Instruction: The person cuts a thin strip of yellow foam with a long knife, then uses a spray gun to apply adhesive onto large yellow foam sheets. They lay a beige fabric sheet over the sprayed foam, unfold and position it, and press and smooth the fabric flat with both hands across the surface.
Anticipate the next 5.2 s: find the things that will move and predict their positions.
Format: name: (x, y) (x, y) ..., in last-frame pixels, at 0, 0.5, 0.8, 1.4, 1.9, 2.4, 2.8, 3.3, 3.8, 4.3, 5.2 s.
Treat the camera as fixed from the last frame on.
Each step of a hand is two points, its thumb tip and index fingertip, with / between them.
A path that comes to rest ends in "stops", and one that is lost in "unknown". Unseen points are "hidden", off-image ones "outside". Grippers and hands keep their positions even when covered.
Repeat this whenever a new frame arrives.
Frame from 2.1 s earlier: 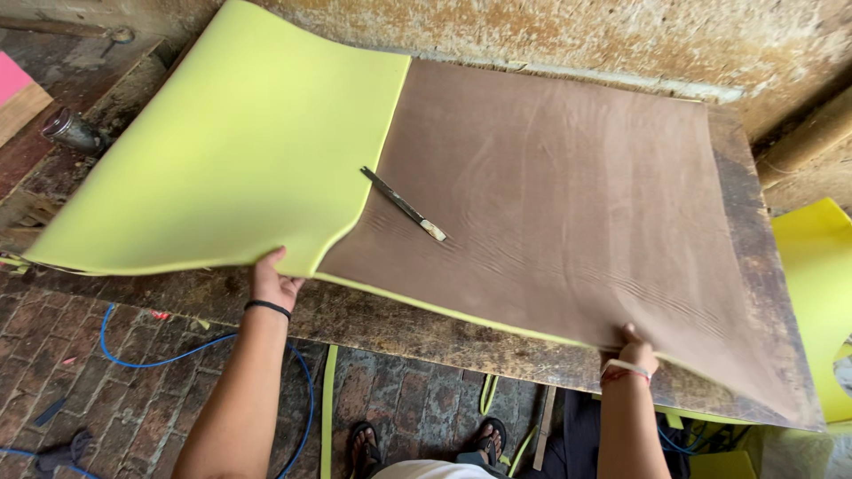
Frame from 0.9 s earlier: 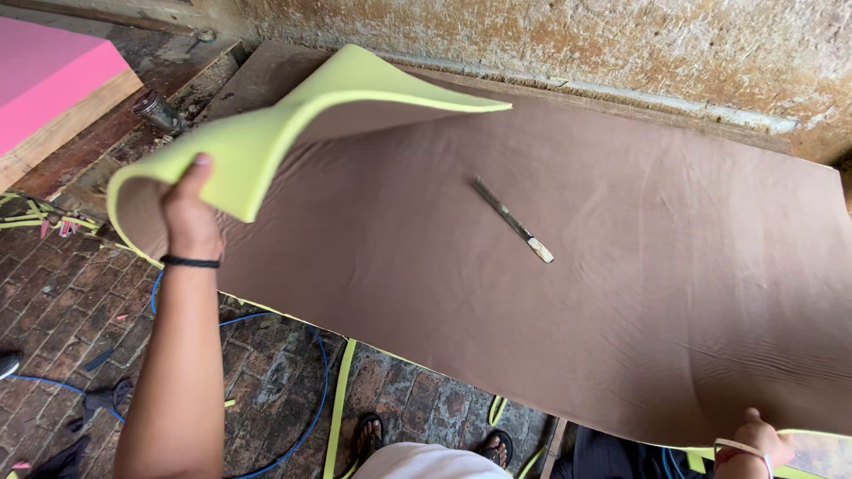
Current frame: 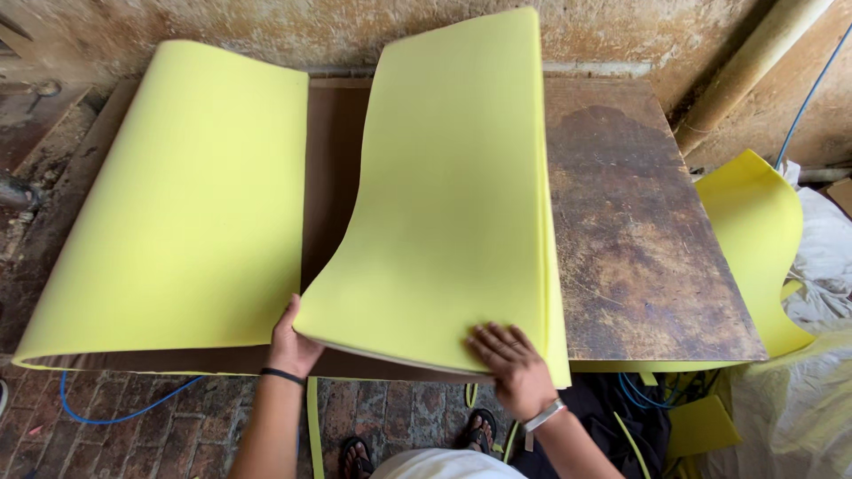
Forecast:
large yellow foam sheet with brown fabric backing: (339, 220) (205, 193) (205, 193) (205, 193) (205, 193) (205, 193) (205, 193) (205, 193) (205, 193) (205, 193) (375, 241)
metal spray gun with blue hose: (16, 194) (16, 194) (16, 194) (16, 194) (16, 194) (16, 194) (18, 196) outside outside (337, 359) (818, 310)
left hand: (304, 299)/(323, 302) (318, 374)/(314, 365) (279, 390)/(278, 383) (97, 427)/(106, 417) (27, 386)/(36, 382) (34, 252)/(16, 244) (60, 207)/(27, 184) outside outside (277, 357)/(278, 272) (445, 291)/(437, 292)
right hand: (503, 361)/(468, 335) (412, 358)/(407, 339) (346, 361)/(338, 346) (176, 353)/(175, 340) (59, 281)/(58, 277) (50, 246)/(60, 241) (67, 257)/(80, 251) outside/(6, 254) (22, 323)/(58, 305) (302, 394)/(344, 374) (735, 349)/(756, 325)

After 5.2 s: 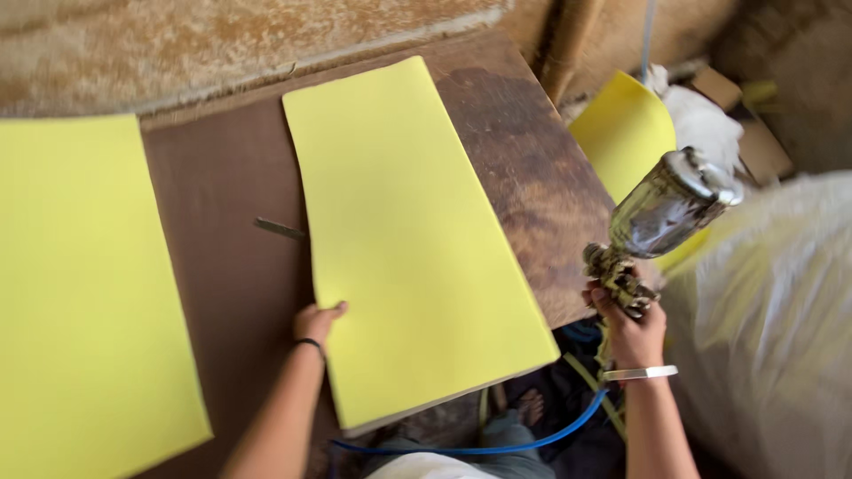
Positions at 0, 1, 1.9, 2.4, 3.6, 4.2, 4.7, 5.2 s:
large yellow foam sheet with brown fabric backing: (266, 266) (279, 234) (268, 220) (236, 235) (252, 224) stops
metal spray gun with blue hose: (650, 233) (547, 62) (477, 71) (461, 104) (420, 21) outside outside (418, 24)
left hand: (345, 301)/(339, 304) (436, 170)/(413, 154) (384, 188)/(363, 170) (308, 223)/(285, 242) (384, 200)/(366, 181) stops
right hand: (597, 287)/(612, 257) (535, 130)/(530, 119) (475, 139)/(467, 132) (464, 173)/(458, 165) (421, 88)/(424, 88) (416, 63)/(420, 66) (412, 48)/(417, 50) (424, 85)/(428, 87)

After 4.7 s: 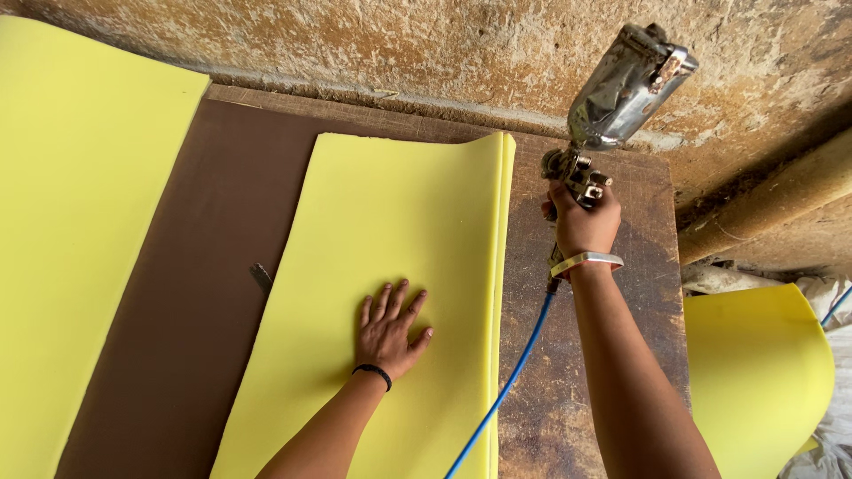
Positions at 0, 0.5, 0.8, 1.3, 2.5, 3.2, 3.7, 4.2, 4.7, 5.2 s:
metal spray gun with blue hose: (606, 126) (581, 182) (624, 137) (582, 274) (580, 403) (607, 404) outside outside outside outside
right hand: (555, 181)/(561, 184) (545, 235)/(549, 237) (564, 195)/(568, 197) (549, 336)/(565, 311) outside/(566, 443) (557, 476)/(574, 442) outside outside outside outside

